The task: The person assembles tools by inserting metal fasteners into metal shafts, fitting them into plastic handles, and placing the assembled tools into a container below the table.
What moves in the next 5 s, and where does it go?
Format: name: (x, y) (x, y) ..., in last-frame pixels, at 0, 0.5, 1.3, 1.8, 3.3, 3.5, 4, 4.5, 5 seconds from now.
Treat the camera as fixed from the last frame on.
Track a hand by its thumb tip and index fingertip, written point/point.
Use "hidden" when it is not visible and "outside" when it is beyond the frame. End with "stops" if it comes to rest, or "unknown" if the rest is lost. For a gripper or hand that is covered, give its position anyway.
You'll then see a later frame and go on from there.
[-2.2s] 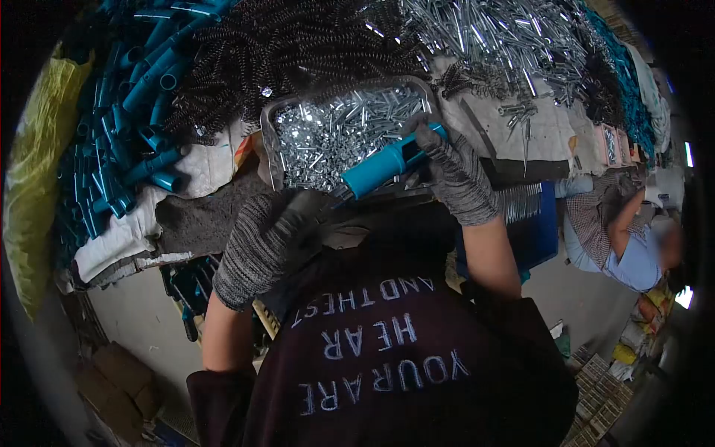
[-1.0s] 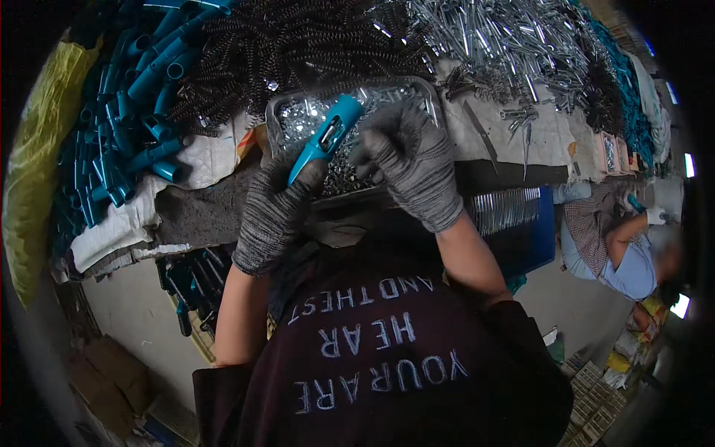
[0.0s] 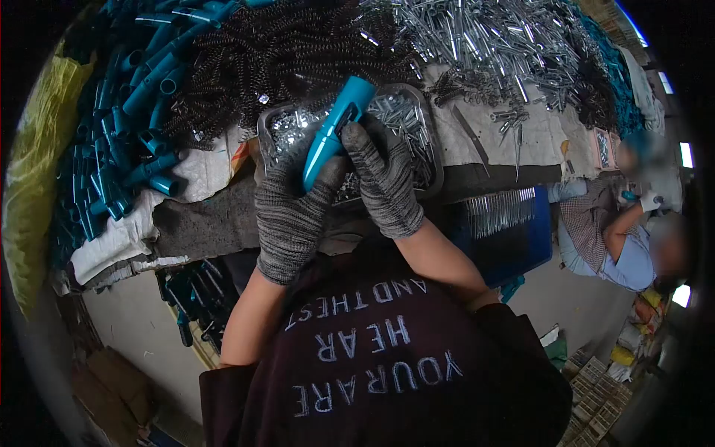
teal slotted plastic housing: (338, 131) (332, 124) (366, 121) (372, 126) (385, 139) (382, 141) (366, 149) (370, 150) (391, 142)
tubular metal shaft: (346, 118) (336, 116) (370, 114) (379, 119) (393, 215) (400, 219) (388, 221) (391, 223) (410, 212)
left hand: (338, 163)/(318, 137) (318, 157)/(318, 167) (360, 155)/(348, 142) (367, 155)/(357, 140) (323, 151)/(320, 136) (325, 151)/(321, 140) (361, 158)/(353, 143) (376, 151)/(359, 149) (334, 148)/(329, 139)
right hand: (343, 131)/(337, 135) (453, 109)/(452, 98) (579, 132)/(566, 106) (433, 150)/(447, 94) (406, 138)/(373, 133) (405, 137)/(368, 143) (372, 162)/(371, 147) (387, 151)/(365, 157) (403, 139)/(380, 146)

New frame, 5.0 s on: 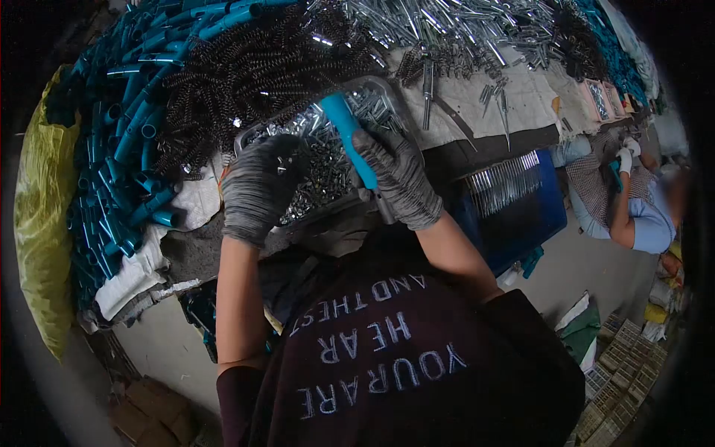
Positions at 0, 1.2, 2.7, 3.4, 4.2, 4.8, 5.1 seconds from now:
teal slotted plastic housing: (350, 140) (368, 130) (445, 98) (399, 154) (380, 242) (373, 203) (369, 186)
tubular metal shaft: (383, 206) (401, 217) (454, 151) (438, 222) hidden hidden hidden
black grip sleeve: hidden hidden outside (352, 90) (343, 206) (355, 141) (352, 138)
left hand: (302, 157)/(296, 149) (368, 127)/(338, 136) outside (324, 51)/(329, 61) (365, 206)/(345, 182) (229, 89)/(215, 84) (189, 65)/(186, 55)
right hand: (356, 135)/(345, 145) (395, 114)/(338, 134) (466, 98)/(427, 101) (422, 164)/(377, 148) (371, 223)/(348, 228) (355, 157)/(355, 163) (356, 152)/(356, 172)

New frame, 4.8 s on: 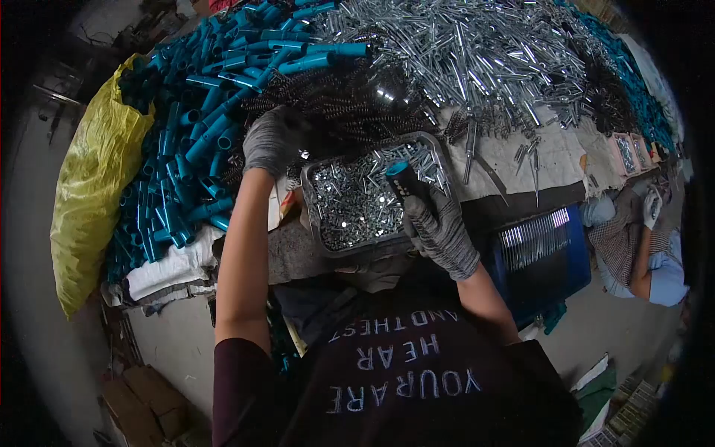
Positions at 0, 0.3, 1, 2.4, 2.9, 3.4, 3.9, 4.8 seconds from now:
teal slotted plastic housing: (415, 238) (414, 224) hidden hidden hidden (405, 260) (409, 267) (427, 238)
black grip sleeve: (407, 187) (404, 183) (385, 188) (387, 194) (391, 220) (382, 221) (384, 234) (410, 201)
teal pistol-grip handle: hidden hidden hidden (326, 92) (350, 145) (348, 125) (302, 166) (358, 152)
left hand: (305, 124)/(292, 117) (273, 95)/(270, 85) (380, 168)/(368, 163) (324, 124)/(305, 84) (346, 143)/(341, 106) (368, 144)/(338, 99) (262, 176)/(304, 126) (319, 148)/(330, 110)
right hand: (406, 199)/(404, 205) (407, 195)/(404, 212) (384, 210)/(391, 196) (378, 207)/(384, 202) (383, 239)/(390, 220) (395, 229)/(381, 241) (415, 229)/(373, 270) (409, 237)/(390, 232)

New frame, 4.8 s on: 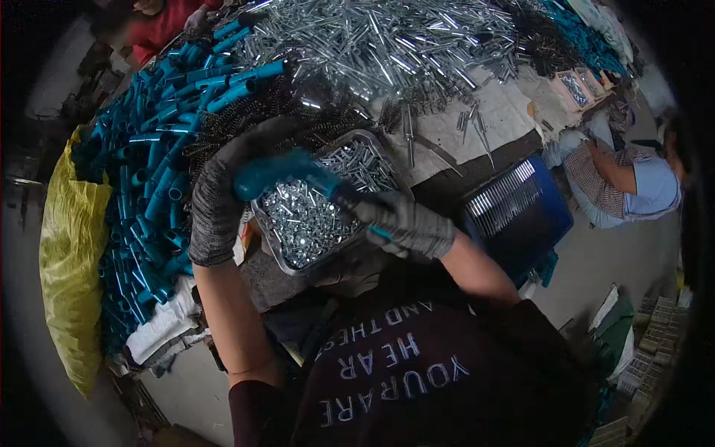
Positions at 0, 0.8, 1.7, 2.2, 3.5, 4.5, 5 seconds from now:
teal slotted plastic housing: (381, 232) (396, 248) (474, 166) (440, 178) (415, 205) (414, 196) (407, 227)
tubular metal shaft: hidden hidden (444, 200) (394, 175) (365, 221) (364, 210) (369, 275)
black grip sleeve: (354, 202) (368, 227) (499, 139) (485, 183) (455, 191) (452, 183) (444, 171)
teal pistol-grip handle: (285, 171) (319, 194) (540, 110) (530, 201) (497, 194) (489, 186) (483, 100)
left hand: (247, 179)/(248, 140) (323, 189)/(345, 144) (335, 78)/(340, 71) (341, 85)/(337, 71) (326, 236)/(324, 227) (333, 241)/(323, 217) (373, 298)/(382, 267)
right hand: (360, 237)/(345, 237) (382, 234)/(365, 250) (479, 160)/(459, 170) (439, 173)/(403, 160) (370, 224)/(365, 205) (372, 205)/(367, 194) (363, 266)/(362, 247)

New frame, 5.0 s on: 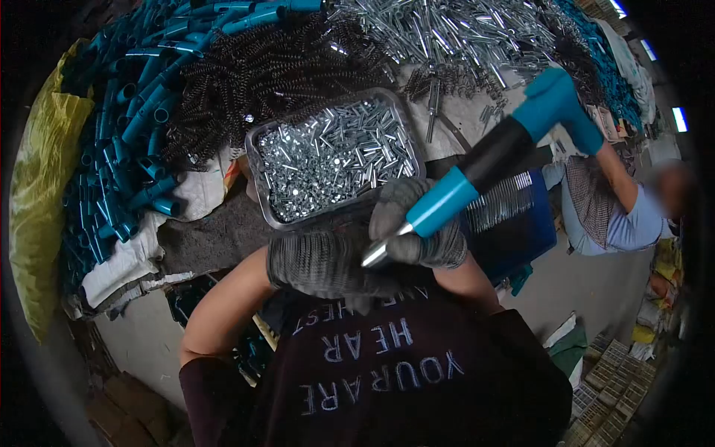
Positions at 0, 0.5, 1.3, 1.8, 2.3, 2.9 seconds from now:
teal slotted plastic housing: (441, 201) (447, 158) (451, 156) (451, 164) (443, 172) (335, 237)
tubular metal shaft: (387, 246) (389, 184) (388, 197) (392, 207) (388, 210) (317, 236)
black grip sleeve: (497, 154) (495, 140) (500, 127) (493, 130) (492, 139) (358, 240)
teal pistol-grip handle: (559, 103) (551, 137) (560, 112) (539, 107) (554, 113) (390, 239)
left hand: (375, 272)/(389, 239) (371, 220)/(359, 208) (368, 223)/(364, 203) (387, 238)/(386, 249) (366, 228)/(364, 212) (318, 223)/(315, 205)
right hand: (382, 234)/(383, 211) (397, 165)/(398, 159) (430, 151)/(405, 153) (412, 186)/(395, 178) (390, 185)/(394, 173) (383, 254)/(380, 233)

